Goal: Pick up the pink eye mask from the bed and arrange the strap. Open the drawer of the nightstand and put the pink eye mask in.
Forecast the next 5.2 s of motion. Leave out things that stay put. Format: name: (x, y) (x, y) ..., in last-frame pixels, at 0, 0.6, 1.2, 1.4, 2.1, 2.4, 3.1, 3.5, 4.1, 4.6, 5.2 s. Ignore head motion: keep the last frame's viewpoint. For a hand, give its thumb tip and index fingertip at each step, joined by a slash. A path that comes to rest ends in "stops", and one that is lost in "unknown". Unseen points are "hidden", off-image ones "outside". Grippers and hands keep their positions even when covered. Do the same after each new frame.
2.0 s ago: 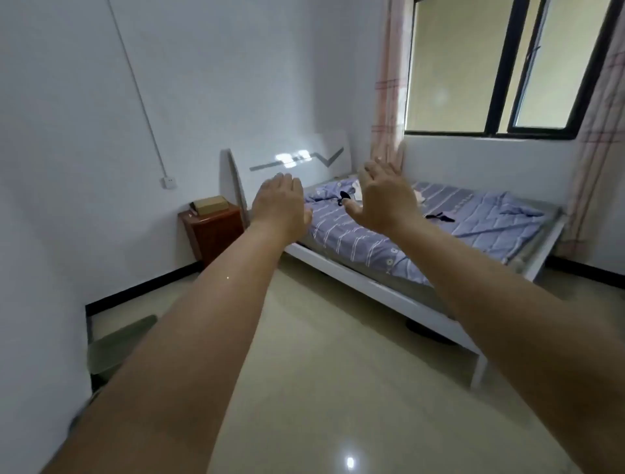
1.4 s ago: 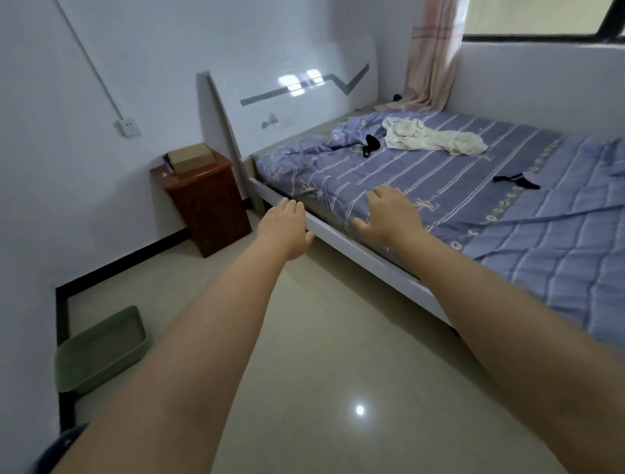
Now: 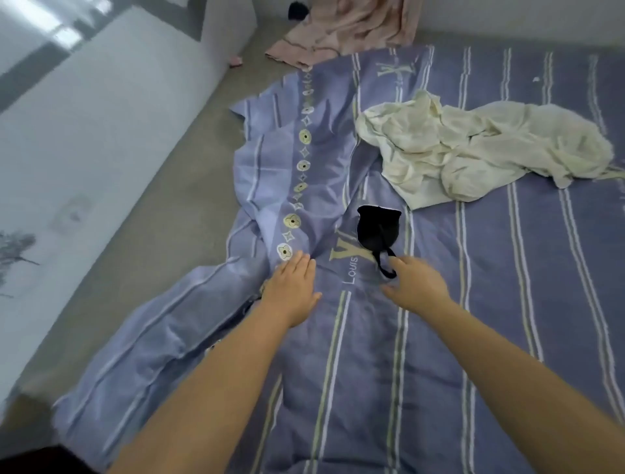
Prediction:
pink eye mask with black strap: (378, 228) (369, 242) (406, 286) (424, 261) hidden hidden hidden hidden hidden outside outside
left hand: (320, 289)/(310, 253) (342, 282)/(327, 246) (396, 290)/(406, 280) (424, 254)/(414, 248) outside unknown
right hand: (378, 284)/(389, 258) (386, 276)/(377, 266) (417, 279)/(424, 268) (433, 253)/(431, 249) unknown

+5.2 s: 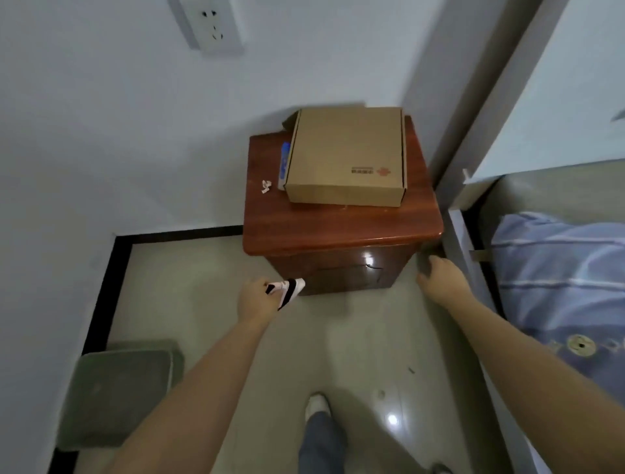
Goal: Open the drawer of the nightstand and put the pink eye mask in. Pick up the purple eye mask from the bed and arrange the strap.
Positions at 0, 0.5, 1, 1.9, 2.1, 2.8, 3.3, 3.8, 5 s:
pink eye mask with black strap: (285, 290) (292, 265) (283, 292) (308, 275) (305, 269) (317, 273) hidden hidden hidden
wooden nightstand drawer: (342, 257) (344, 254) (342, 273) (345, 287) (348, 292) (348, 292) hidden hidden hidden
left hand: (277, 289)/(274, 298) (286, 264)/(281, 262) (279, 295)/(276, 293) (290, 272)/(291, 267) (287, 259)/(285, 263) (393, 312)/(400, 277) unknown
right hand: (421, 275)/(426, 269) (409, 244)/(429, 231) (409, 278)/(423, 270) (385, 301)/(380, 294) (386, 310)/(382, 297) (422, 313)/(440, 279) unknown

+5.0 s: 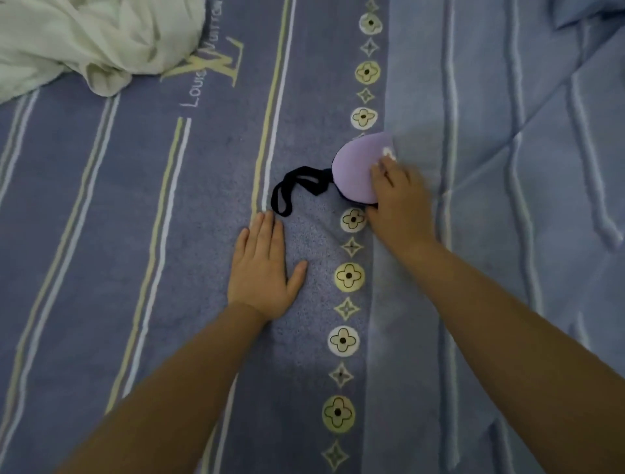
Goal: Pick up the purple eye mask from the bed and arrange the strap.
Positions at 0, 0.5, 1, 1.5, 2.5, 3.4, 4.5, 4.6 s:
purple eye mask with black strap: (363, 169) (411, 272) hidden hidden hidden hidden hidden hidden
left hand: (305, 258)/(275, 223) (327, 259)/(349, 325) unknown
right hand: (379, 197)/(382, 161) (450, 306)/(456, 298) unknown

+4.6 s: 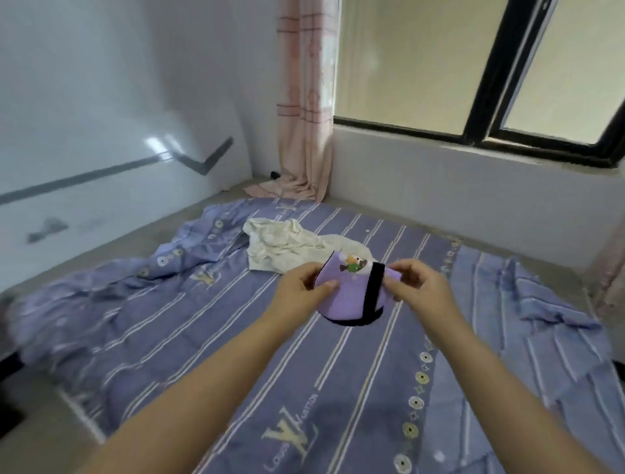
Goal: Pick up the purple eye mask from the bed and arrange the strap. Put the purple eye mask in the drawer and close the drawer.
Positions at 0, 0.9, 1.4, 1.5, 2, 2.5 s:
purple eye mask with black strap: (353, 288) outside outside outside outside hidden
left hand: (333, 284)/(341, 275) outside outside outside outside outside
right hand: (380, 278)/(385, 272) outside outside outside outside outside

